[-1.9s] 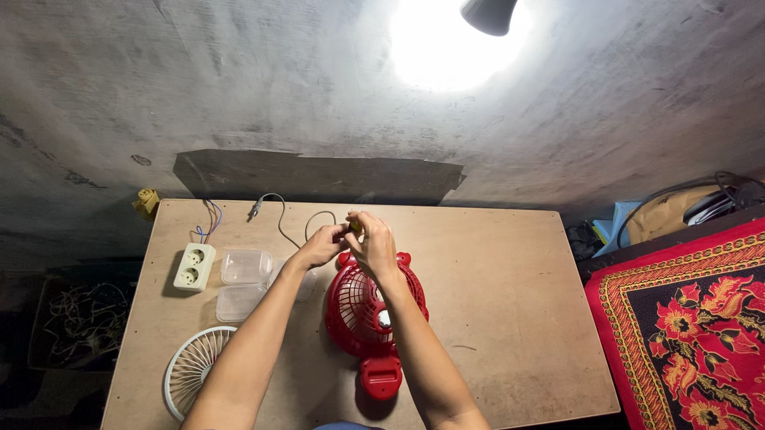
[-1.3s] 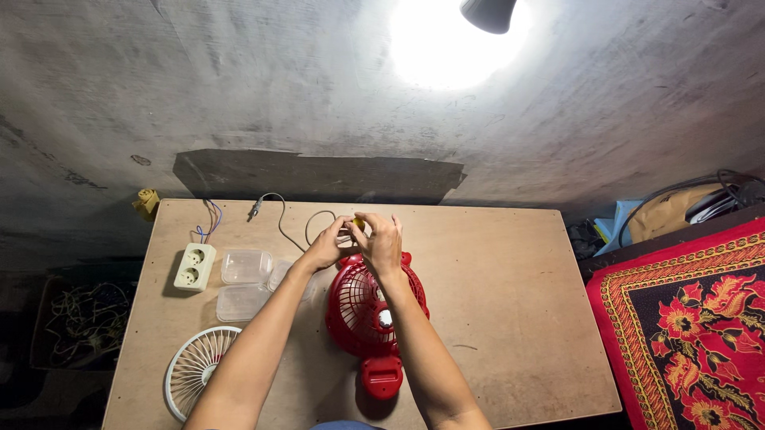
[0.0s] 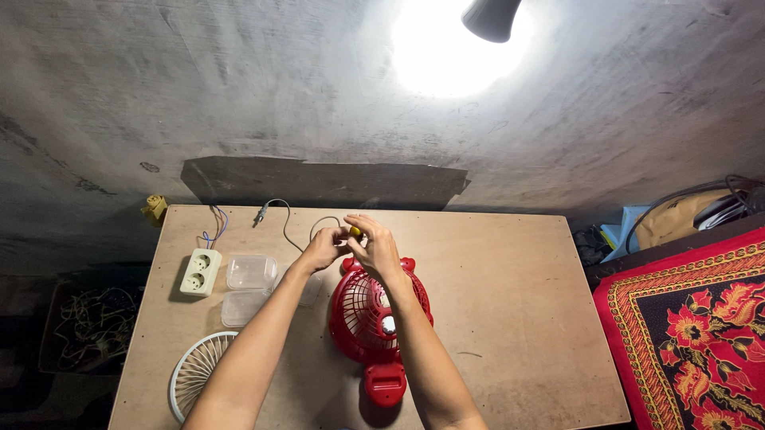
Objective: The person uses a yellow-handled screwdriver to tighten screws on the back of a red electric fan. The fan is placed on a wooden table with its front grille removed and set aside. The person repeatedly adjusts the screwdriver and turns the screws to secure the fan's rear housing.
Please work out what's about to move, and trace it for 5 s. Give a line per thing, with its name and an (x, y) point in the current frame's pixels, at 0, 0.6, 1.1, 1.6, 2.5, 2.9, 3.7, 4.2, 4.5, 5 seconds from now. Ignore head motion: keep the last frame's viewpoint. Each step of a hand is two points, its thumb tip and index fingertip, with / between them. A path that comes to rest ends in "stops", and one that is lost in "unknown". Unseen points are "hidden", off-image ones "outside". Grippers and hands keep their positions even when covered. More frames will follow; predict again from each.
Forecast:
yellow and black screwdriver: (355, 235) (357, 236) (357, 235) (357, 237) (354, 237) (358, 241) (364, 239) (359, 261) (357, 278) (350, 308)
left hand: (354, 248)/(356, 237) (356, 252)/(352, 218) (344, 249)/(353, 236) (360, 252)/(359, 229) (357, 255)/(354, 224) (355, 253)/(352, 243) (349, 269)/(334, 240) (330, 283)/(337, 270) (327, 305)/(333, 293) (326, 342)/(316, 310)
right hand: (352, 237)/(347, 218) (352, 234)/(352, 221) (348, 229)/(363, 218) (353, 240)/(351, 222) (352, 237)/(357, 222) (349, 236)/(362, 215) (363, 231)/(366, 215) (371, 252)/(378, 229) (354, 281)/(377, 252) (344, 313)/(354, 289)

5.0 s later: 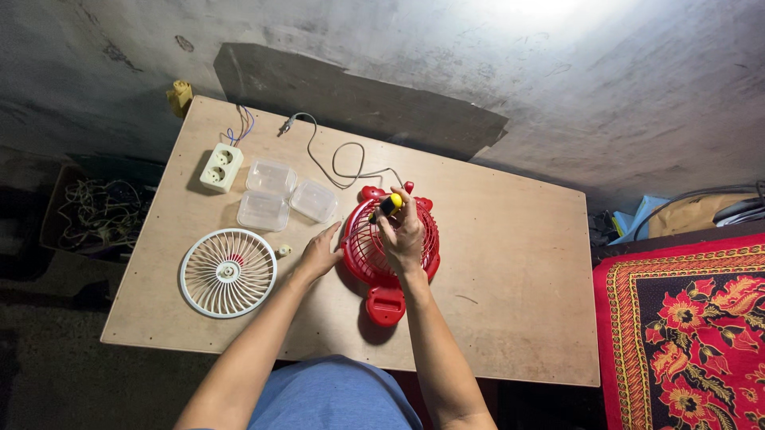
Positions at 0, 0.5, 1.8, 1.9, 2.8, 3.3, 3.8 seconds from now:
yellow and black screwdriver: (385, 208) (379, 214) (358, 209) (358, 208) (355, 217) (361, 213) (362, 204)
left hand: (344, 250)/(338, 219) (343, 258)/(346, 238) (354, 224)/(351, 212) (355, 222)/(352, 212) (365, 225)/(356, 212) (359, 236)/(368, 205) (362, 223)/(360, 207)
right hand: (379, 212)/(393, 190) (373, 218)/(384, 195) (348, 209)/(366, 197) (349, 206)/(364, 206) (345, 205)/(365, 206) (373, 211)/(353, 182) (354, 206)/(374, 205)

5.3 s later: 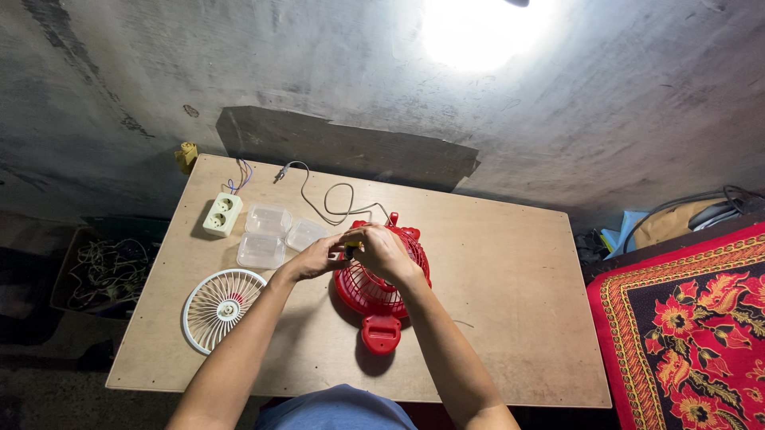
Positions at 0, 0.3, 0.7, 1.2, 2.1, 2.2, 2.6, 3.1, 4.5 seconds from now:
left hand: (347, 263)/(359, 238) (351, 259)/(349, 251) (359, 259)/(352, 237) (351, 258)/(357, 249) (350, 260)/(358, 248) (350, 259)/(359, 251) (356, 253)/(351, 241) (349, 258)/(355, 248) (357, 254)/(349, 243)
right hand: (355, 252)/(345, 239) (341, 249)/(344, 219) (349, 238)/(355, 232) (352, 257)/(344, 230) (354, 252)/(344, 236) (354, 253)/(341, 230) (347, 238)/(358, 234) (348, 254)/(342, 231) (342, 241)/(357, 235)

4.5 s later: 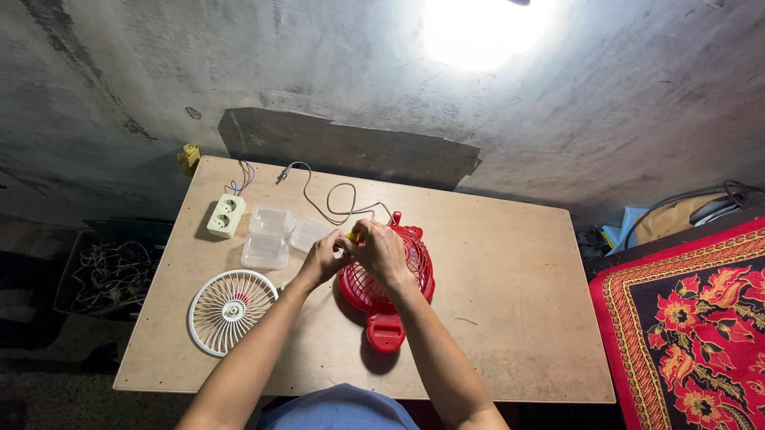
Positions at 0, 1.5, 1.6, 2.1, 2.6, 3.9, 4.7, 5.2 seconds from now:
left hand: (356, 253)/(348, 243) (350, 255)/(349, 241) (350, 256)/(348, 242) (350, 263)/(358, 234) (356, 253)/(349, 240) (347, 257)/(354, 242) (349, 259)/(351, 225) (346, 253)/(346, 236)
right hand: (341, 241)/(356, 234) (347, 239)/(358, 226) (344, 240)/(362, 233) (347, 249)/(345, 226) (343, 238)/(355, 231) (345, 241)/(345, 216) (345, 243)/(343, 225) (343, 235)/(356, 217)

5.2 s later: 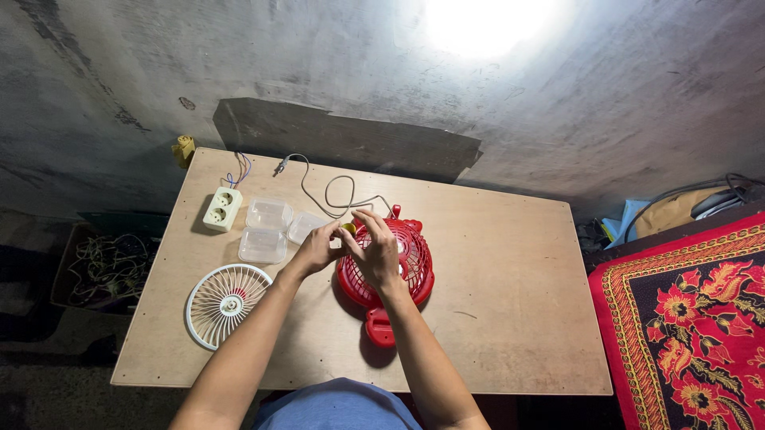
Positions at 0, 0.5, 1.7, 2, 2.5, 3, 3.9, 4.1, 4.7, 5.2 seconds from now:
left hand: (346, 248)/(346, 232) (352, 258)/(349, 219) (347, 249)/(351, 240) (353, 251)/(347, 235) (351, 246)/(351, 239) (349, 252)/(350, 216) (352, 259)/(348, 211) (351, 251)/(356, 235) (351, 254)/(350, 222) (348, 249)/(341, 238)

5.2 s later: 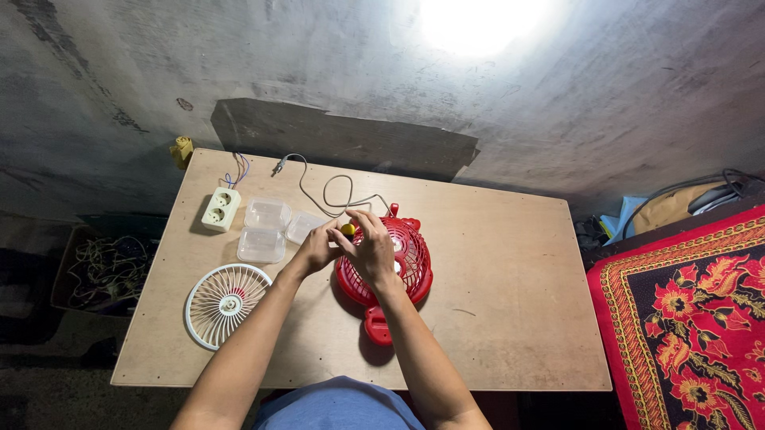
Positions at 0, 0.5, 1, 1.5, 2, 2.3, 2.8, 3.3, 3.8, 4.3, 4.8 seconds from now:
left hand: (347, 248)/(340, 238) (346, 255)/(352, 224) (350, 245)/(343, 233) (346, 249)/(351, 236) (351, 255)/(349, 222) (344, 251)/(353, 228) (347, 247)/(340, 238) (347, 249)/(353, 237) (353, 257)/(349, 230) (348, 254)/(352, 244) (353, 256)/(350, 219)
right hand: (333, 232)/(349, 210) (340, 238)/(337, 216) (337, 229)/(353, 221) (338, 236)/(339, 214) (339, 229)/(348, 218) (340, 238)/(339, 218) (336, 232)/(351, 224) (344, 234)/(342, 215) (342, 235)/(354, 227) (345, 238)/(349, 209) (346, 234)/(349, 218)

